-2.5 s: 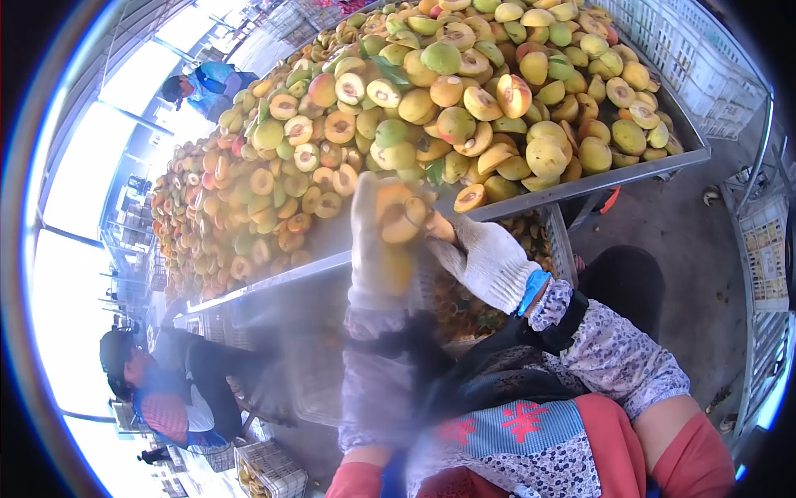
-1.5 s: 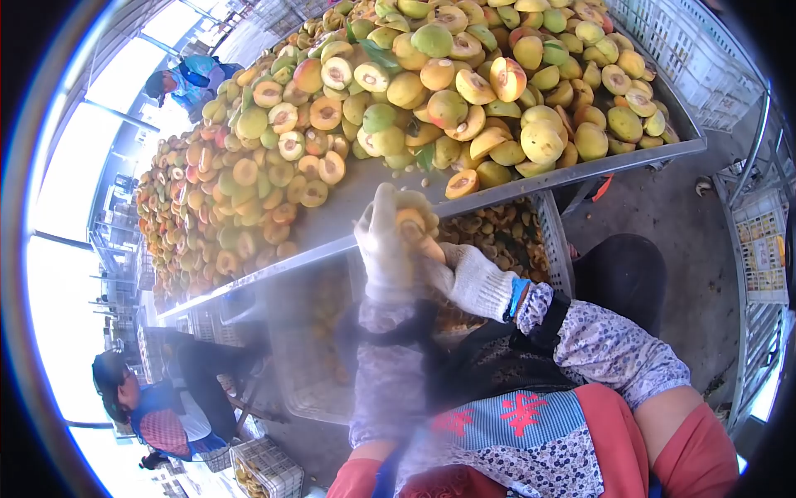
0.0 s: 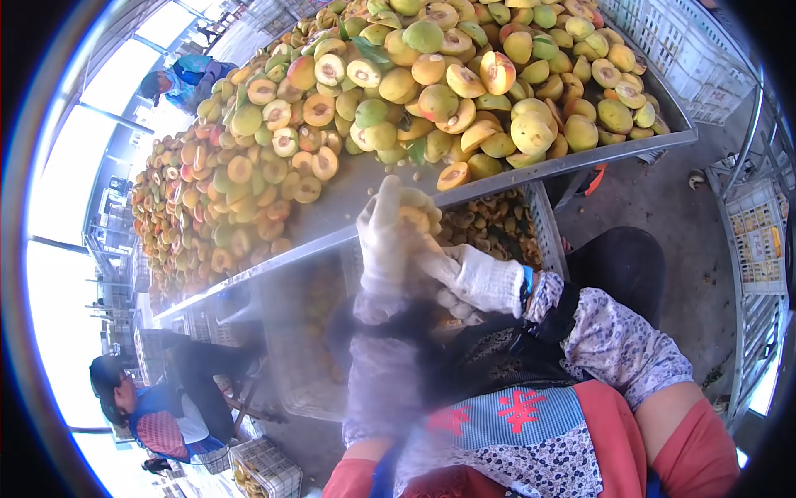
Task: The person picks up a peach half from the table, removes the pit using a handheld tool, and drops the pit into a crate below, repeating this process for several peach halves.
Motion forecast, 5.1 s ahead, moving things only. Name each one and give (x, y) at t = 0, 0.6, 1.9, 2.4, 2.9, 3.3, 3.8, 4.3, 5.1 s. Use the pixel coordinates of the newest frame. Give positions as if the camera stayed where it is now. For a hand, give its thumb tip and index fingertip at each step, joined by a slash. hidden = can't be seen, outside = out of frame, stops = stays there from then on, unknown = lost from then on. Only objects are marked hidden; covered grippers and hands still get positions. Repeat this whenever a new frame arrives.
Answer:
wooden-handled pitting tool: (428, 247) (428, 243) (441, 224) (420, 215) (421, 240) (427, 237) (427, 243) (437, 255) (433, 253)
green-yellow peach half: hidden hidden (340, 118) (396, 202) (399, 210) (409, 215) (404, 216) (421, 229) (425, 232)
left hand: (395, 184)/(420, 203) (385, 180)/(410, 202) (367, 116)/(356, 110) (356, 175)/(390, 169) (369, 177)/(399, 179) (388, 172)/(413, 177) (382, 185)/(400, 172) (421, 190)/(432, 192) (413, 184)/(441, 198)
right hand: (421, 260)/(427, 281) (426, 256)/(444, 294) (445, 244)/(460, 232) (420, 231)/(436, 228) (411, 254)/(411, 254) (423, 256)/(429, 251) (418, 259)/(422, 263) (429, 267)/(442, 290) (433, 266)/(449, 302)

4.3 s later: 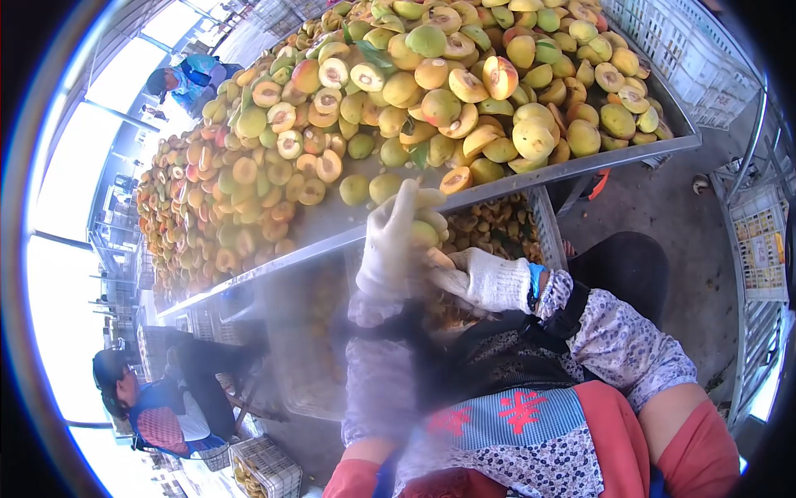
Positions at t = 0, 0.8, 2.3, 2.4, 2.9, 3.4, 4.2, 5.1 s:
wooden-handled pitting tool: (438, 259) (433, 257) (428, 217) (431, 221) (427, 246) (431, 255) (434, 260) (458, 268)
yellow-green peach half: (354, 189) (354, 189) (396, 203) (402, 209) (403, 221) (412, 229) (419, 234) (307, 261)
left hand: (422, 196)/(433, 197) (414, 189)/(442, 202) (362, 169)/(407, 168) (370, 176)/(413, 175) (383, 193)/(413, 195) (402, 189)/(428, 218) (401, 195)/(428, 223) (290, 238)/(294, 234)
right hand: (429, 271)/(442, 294) (433, 270)/(448, 306) (427, 235)/(440, 225) (429, 236)/(445, 232) (419, 263)/(416, 257) (420, 272)/(430, 279) (426, 276)/(443, 304) (455, 281)/(474, 271)

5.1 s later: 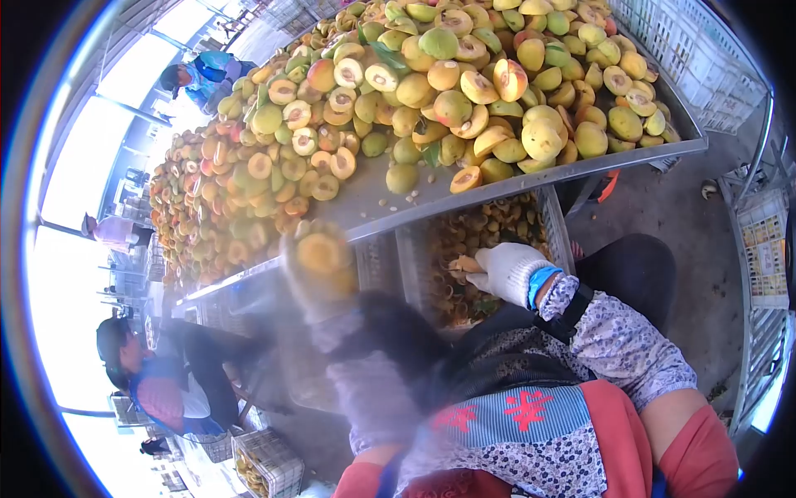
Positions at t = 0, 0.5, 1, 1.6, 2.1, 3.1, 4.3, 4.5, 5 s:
wooden-handled pitting tool: (466, 264) (465, 236) (439, 218) (443, 232) (444, 240) (437, 250) (468, 230) (461, 223) (449, 197)
yellow-green peach half: (402, 178) (405, 171) (415, 205) (423, 214) (426, 217) (421, 222) hidden hidden hidden
yellow-green peach half: (405, 151) (405, 151) (405, 151) (405, 151) (405, 151) (405, 151) (405, 157) (405, 173) (393, 174)
left hand: (304, 231)/(308, 227) (417, 171)/(389, 158) (390, 173)/(424, 177) (417, 184)/(438, 188) (414, 177)/(440, 178) (396, 180)/(421, 176) (414, 167)/(395, 155) (409, 166)/(394, 155) (365, 154)/(392, 149)
right hand: (463, 277)/(482, 268) (461, 251)/(478, 242) (440, 231)/(452, 226) (443, 249)/(454, 250) (435, 252)/(456, 282) (431, 272)/(440, 282) (469, 245)/(487, 235) (462, 240)/(478, 227) (444, 218)/(455, 206)

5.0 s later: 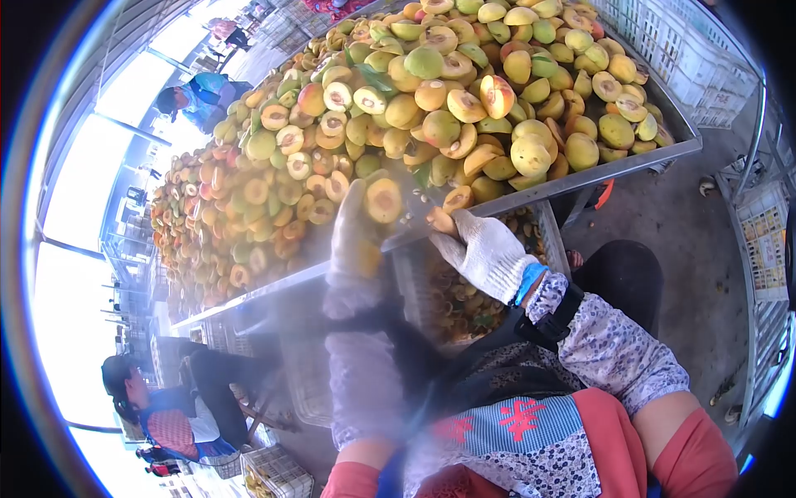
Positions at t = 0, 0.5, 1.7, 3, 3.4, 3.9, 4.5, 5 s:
wooden-handled pitting tool: (439, 220) (431, 240) (439, 248) (458, 266) (448, 257) (418, 231) (425, 242) (435, 243)
yellow-green peach half: (383, 200) (409, 223) (417, 228) hidden hidden hidden hidden hidden
yellow peach half: (321, 212) (321, 212) (321, 212) (321, 212) (320, 206) (386, 220) (397, 226) (409, 230)
left hand: (354, 182)/(382, 174) (390, 205)/(410, 195) (389, 205)/(419, 192) (283, 269)/(285, 267) (330, 202)/(308, 191) (349, 189)/(368, 188) (350, 202)/(389, 201) (375, 204)/(405, 206)
right hand: (435, 242)/(446, 229) (425, 255)/(432, 249) (430, 269)/(435, 268) (458, 284)/(478, 276) (448, 272)/(468, 261) (415, 247)/(424, 232) (428, 263)/(442, 240) (437, 258)/(455, 249)

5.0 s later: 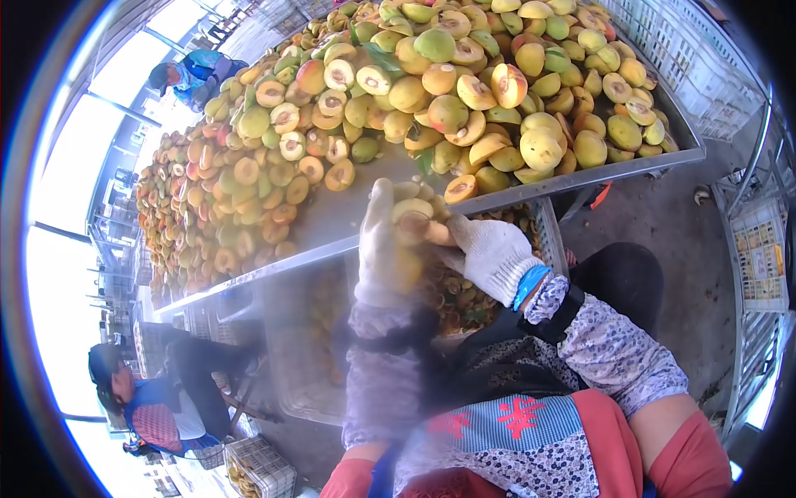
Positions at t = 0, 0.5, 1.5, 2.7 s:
wooden-handled pitting tool: (438, 233) (435, 246) (436, 251) (462, 255)
left hand: (379, 187)/(410, 191) (381, 190)/(413, 195) (382, 190)/(417, 192) (290, 253)/(279, 239)
right hand: (440, 248)/(458, 240) (423, 262)/(419, 259) (425, 268)/(438, 301) (459, 271)/(479, 265)

